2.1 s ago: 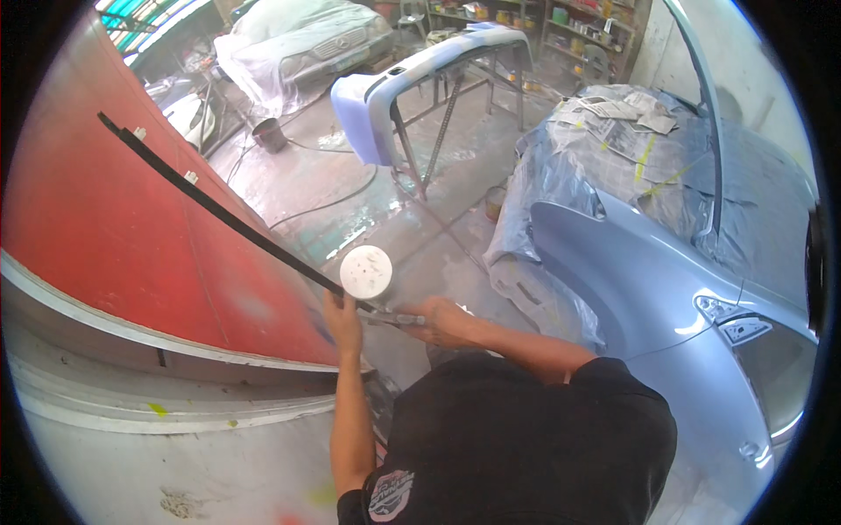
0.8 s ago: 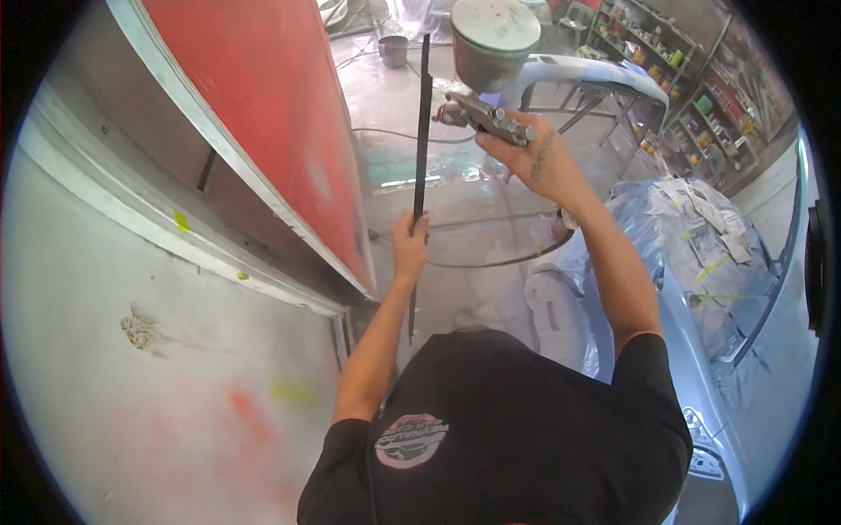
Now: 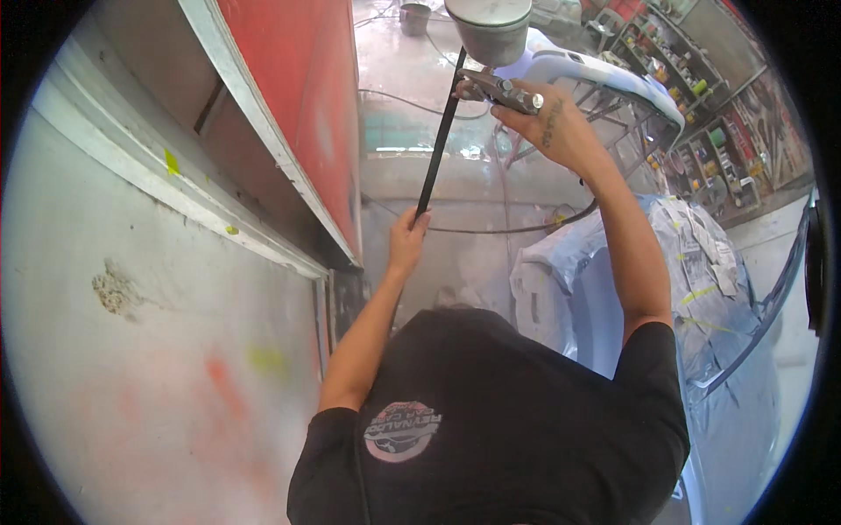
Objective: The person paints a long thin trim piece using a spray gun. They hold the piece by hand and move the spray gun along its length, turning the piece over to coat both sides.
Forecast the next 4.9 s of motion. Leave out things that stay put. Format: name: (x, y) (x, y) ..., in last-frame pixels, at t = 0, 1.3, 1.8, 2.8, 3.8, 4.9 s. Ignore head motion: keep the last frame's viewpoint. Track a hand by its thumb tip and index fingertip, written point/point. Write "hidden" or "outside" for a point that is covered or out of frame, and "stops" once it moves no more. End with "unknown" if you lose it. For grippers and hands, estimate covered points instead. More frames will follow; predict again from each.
long thin black trim strip: (430, 181) (428, 197) (429, 198) (425, 215) (430, 205) (394, 108)
spray gun with white-lidded cup: (491, 59) (466, 109) (464, 116) (454, 137) (448, 158) (449, 182)
left hand: (428, 215)/(430, 213) (423, 210)/(433, 212) (427, 208)/(435, 205) (426, 181)/(436, 175) (417, 157)/(431, 157) (382, 90)/(393, 86)
right hand: (498, 115)/(509, 90) (484, 159)/(491, 145) (480, 170)/(485, 152) (470, 189)/(475, 177) (462, 207)/(469, 199) (454, 232)/(454, 217)

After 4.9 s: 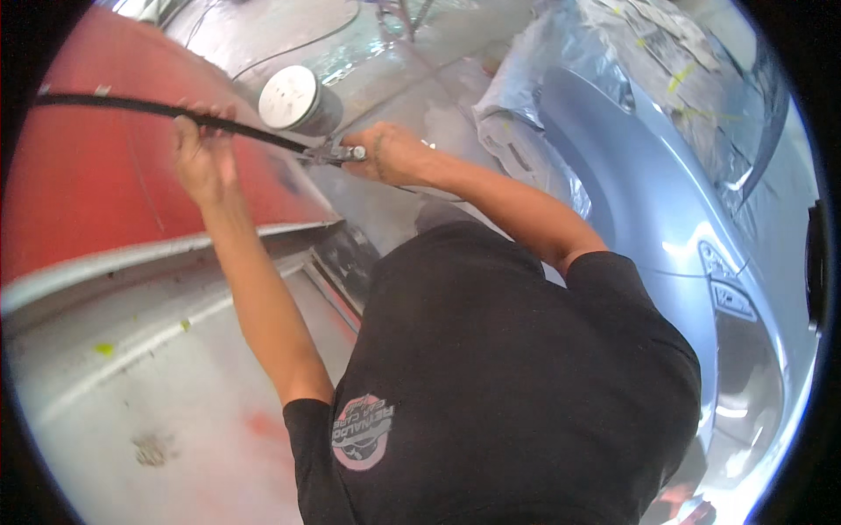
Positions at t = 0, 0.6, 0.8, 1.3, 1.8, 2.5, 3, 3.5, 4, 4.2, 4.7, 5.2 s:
long thin black trim strip: (204, 121) (196, 82) (206, 76) (286, 89) (296, 125) (293, 156) (296, 160) (302, 166) (306, 153) (311, 153) (317, 157) (314, 164)
spray gun with white-lidded cup: (313, 126) (335, 113) (346, 120) (335, 127) (328, 132) (318, 146) (325, 151) (343, 155) (346, 146) (351, 144) (345, 141) (344, 150)
left hand: (178, 122)/(186, 105) (150, 76)/(161, 62) (163, 63)/(172, 51) (301, 113)/(298, 110) (317, 135)/(317, 136) (313, 157)/(316, 160) (322, 163)/(324, 169) (328, 167)/(329, 169) (328, 156)/(328, 158) (332, 154)/(328, 157) (331, 158)/(331, 160) (323, 158)/(329, 162)
right hand: (353, 168)/(346, 152) (354, 157)/(353, 139) (356, 161)/(361, 147) (339, 170)/(346, 148) (332, 172)/(342, 158) (328, 190)/(335, 173) (342, 196)/(345, 171) (364, 200)/(362, 180) (365, 189)/(364, 170) (365, 184)/(366, 166) (363, 186)/(364, 170) (358, 193)/(360, 178)

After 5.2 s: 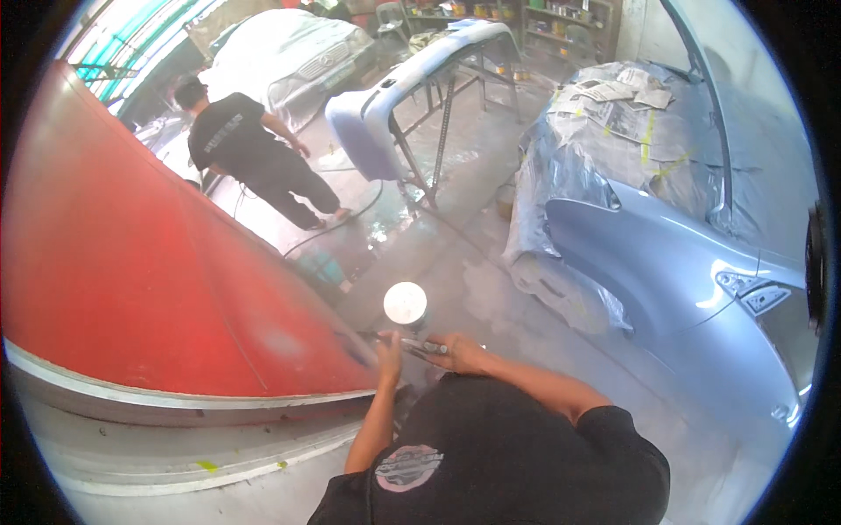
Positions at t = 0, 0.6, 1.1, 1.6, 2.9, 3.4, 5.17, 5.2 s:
long thin black trim strip: (385, 337) (386, 335) (397, 341) (413, 355) (416, 351) (414, 347) (388, 348) (388, 347)
spray gun with white-lidded cup: (411, 325) (416, 322) (415, 317) (412, 321) (412, 321) (429, 314) (390, 319) (389, 318)
left hand: (392, 332)/(396, 334) (400, 331)/(396, 331) (400, 332)/(400, 338) (398, 339)/(399, 339) (406, 344)/(407, 337) (409, 336)/(409, 337) (374, 338)/(376, 334) (373, 338)/(376, 334)
right hand: (429, 358)/(428, 346) (430, 355)/(429, 344) (429, 350)/(428, 339) (425, 353)/(425, 343) (427, 357)/(426, 341) (441, 349)/(441, 342) (407, 353)/(408, 339) (407, 352)/(406, 338)

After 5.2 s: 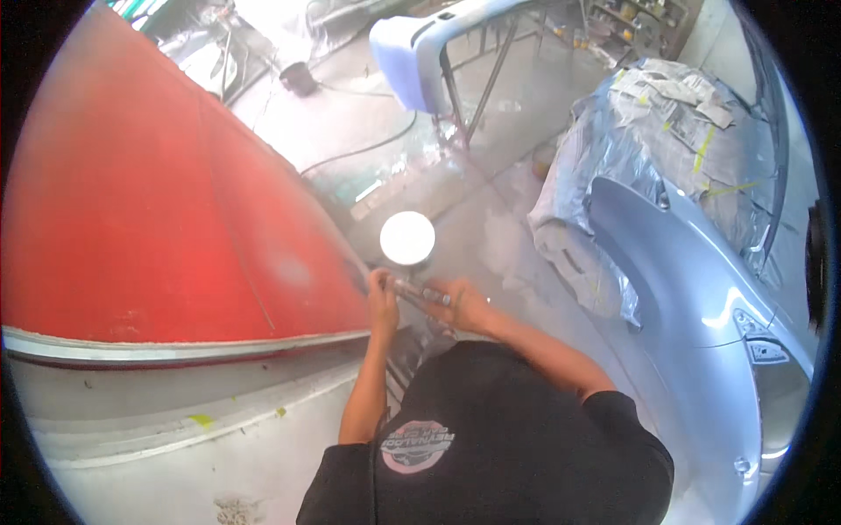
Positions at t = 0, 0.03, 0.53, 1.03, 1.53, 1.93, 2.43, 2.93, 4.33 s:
long thin black trim strip: (401, 291) (401, 290) (395, 281) (402, 285) (389, 284) (390, 281) (393, 288) (396, 281) (382, 279)
left hand: (388, 278)/(390, 273) (387, 278)/(389, 273) (392, 270)/(399, 271) (401, 283)/(405, 277) (396, 285)/(401, 279) (399, 284)/(403, 277) (410, 288)/(404, 281) (406, 288)/(406, 283) (401, 290)/(402, 281)

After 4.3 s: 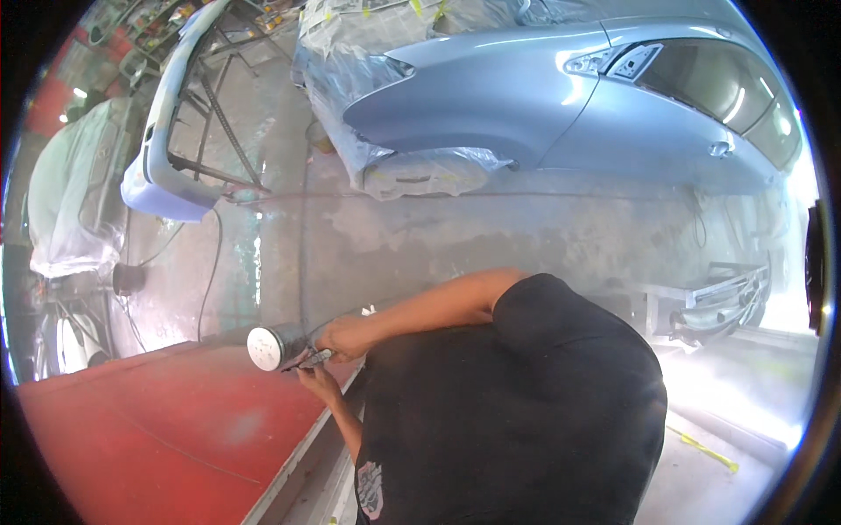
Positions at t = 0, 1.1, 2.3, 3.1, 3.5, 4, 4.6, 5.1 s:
long thin black trim strip: (294, 366) (301, 370) (303, 365) (325, 359) (321, 361) (324, 352) stops

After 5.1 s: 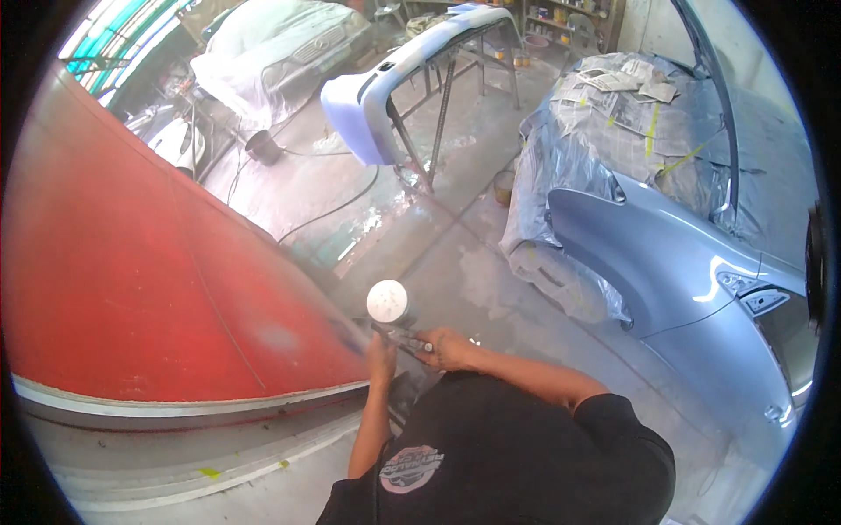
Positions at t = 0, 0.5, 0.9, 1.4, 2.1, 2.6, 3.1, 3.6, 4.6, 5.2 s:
long thin black trim strip: (392, 340) (391, 341) (393, 341) (396, 345) (400, 351) (396, 336) (387, 321) (368, 302) (355, 286) (339, 288)
spray gun with white-lidded cup: (396, 322) (397, 321) (397, 322) (397, 326) (400, 331) (407, 321) (407, 308) (408, 304) (419, 307) (427, 307)
left hand: (393, 341)/(387, 335) (394, 344)/(389, 339) (397, 343)/(393, 338) (405, 351)/(403, 347) (409, 356)/(405, 354) (406, 348)/(402, 339) (398, 330)/(389, 321) (384, 312)/(383, 311) (355, 276)/(356, 274) (354, 292)/(352, 285)
right hand: (420, 355)/(414, 339) (423, 354)/(419, 341) (423, 355)/(420, 344) (422, 358)/(420, 345) (425, 366)/(421, 347) (424, 357)/(426, 347) (423, 346)/(423, 334) (423, 342)/(424, 330) (433, 343)/(434, 334) (436, 345)/(434, 328)

